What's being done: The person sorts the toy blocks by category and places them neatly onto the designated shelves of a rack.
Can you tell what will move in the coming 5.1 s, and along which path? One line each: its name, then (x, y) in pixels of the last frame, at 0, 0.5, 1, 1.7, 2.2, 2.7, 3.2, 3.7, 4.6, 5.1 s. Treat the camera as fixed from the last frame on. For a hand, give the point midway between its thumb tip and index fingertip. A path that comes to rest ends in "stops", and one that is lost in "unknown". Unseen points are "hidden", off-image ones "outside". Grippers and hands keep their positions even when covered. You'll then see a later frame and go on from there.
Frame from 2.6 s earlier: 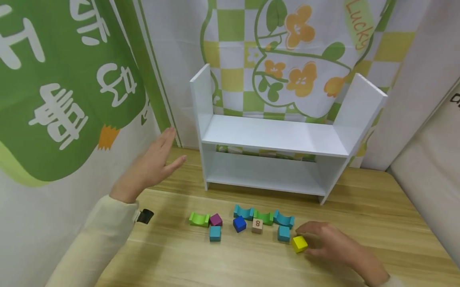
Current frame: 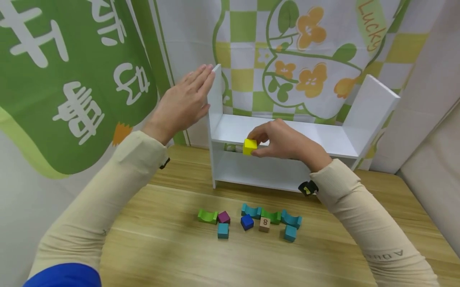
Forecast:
yellow cube: (249, 147) (235, 135) (231, 133) stops
right hand: (243, 149) (229, 136) (226, 134) (226, 127) (226, 140) (223, 183) (221, 210) (217, 214) (219, 214) (222, 217)

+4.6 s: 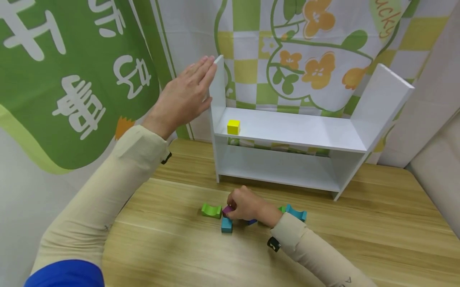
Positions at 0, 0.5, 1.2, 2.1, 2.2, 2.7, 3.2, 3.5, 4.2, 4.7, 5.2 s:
purple cube: (228, 211) (231, 214) (245, 196) (256, 138) (255, 134) (255, 129) stops
right hand: (222, 210) (225, 212) (237, 194) (250, 138) (249, 134) (249, 130) (249, 128) (252, 125) (267, 154) (267, 189) (264, 211)

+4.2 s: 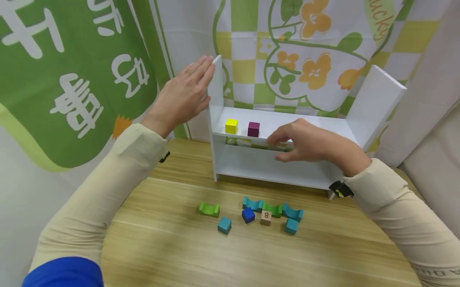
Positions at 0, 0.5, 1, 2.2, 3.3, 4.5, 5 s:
wooden cube marked 8: (266, 218) (266, 218) (266, 218) (266, 216) (278, 152) (275, 132) (276, 131)
right hand: (264, 153) (264, 188) (261, 209) (259, 212) (274, 153) (270, 131) (274, 127)

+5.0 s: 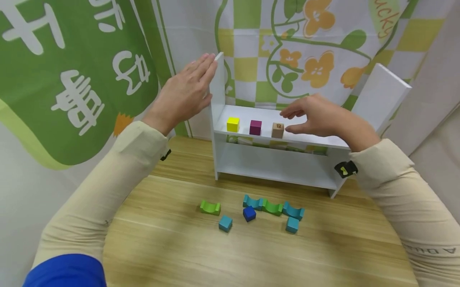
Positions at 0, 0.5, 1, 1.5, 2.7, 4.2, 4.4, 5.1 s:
teal cube: (293, 225) (293, 225) (293, 225) (293, 225) (295, 222) (305, 141) (303, 138) (302, 133)
right hand: (276, 125) (282, 160) (286, 199) (288, 219) (286, 215) (297, 141) (296, 137) (294, 133)

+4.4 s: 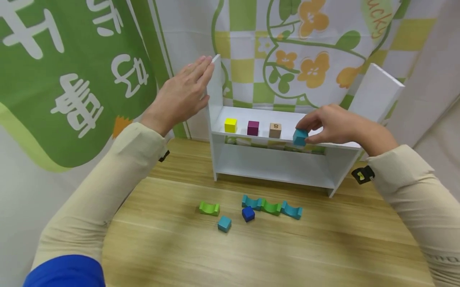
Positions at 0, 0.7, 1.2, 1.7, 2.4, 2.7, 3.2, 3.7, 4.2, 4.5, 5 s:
dark blue cube: (248, 214) (248, 214) (248, 214) (248, 214) (248, 214) (248, 214) (248, 213) (250, 214) (264, 213) (278, 200) (305, 166)
right hand: (292, 137) (291, 133) (288, 128) (280, 149) (255, 196) (248, 206) (242, 214) (243, 211) (257, 209) (271, 198) (297, 166)

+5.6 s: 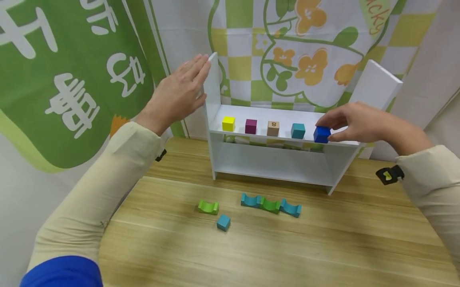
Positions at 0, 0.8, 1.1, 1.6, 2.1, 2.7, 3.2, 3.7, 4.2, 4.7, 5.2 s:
teal cube: (224, 222) (224, 222) (224, 222) (224, 222) (224, 222) (224, 222) (223, 222) (229, 223) (251, 220) (282, 211) (320, 197)
right hand: (312, 134) (312, 132) (310, 127) (288, 141) (258, 173) (228, 206) (219, 223) (220, 221) (242, 216) (273, 208) (308, 196)

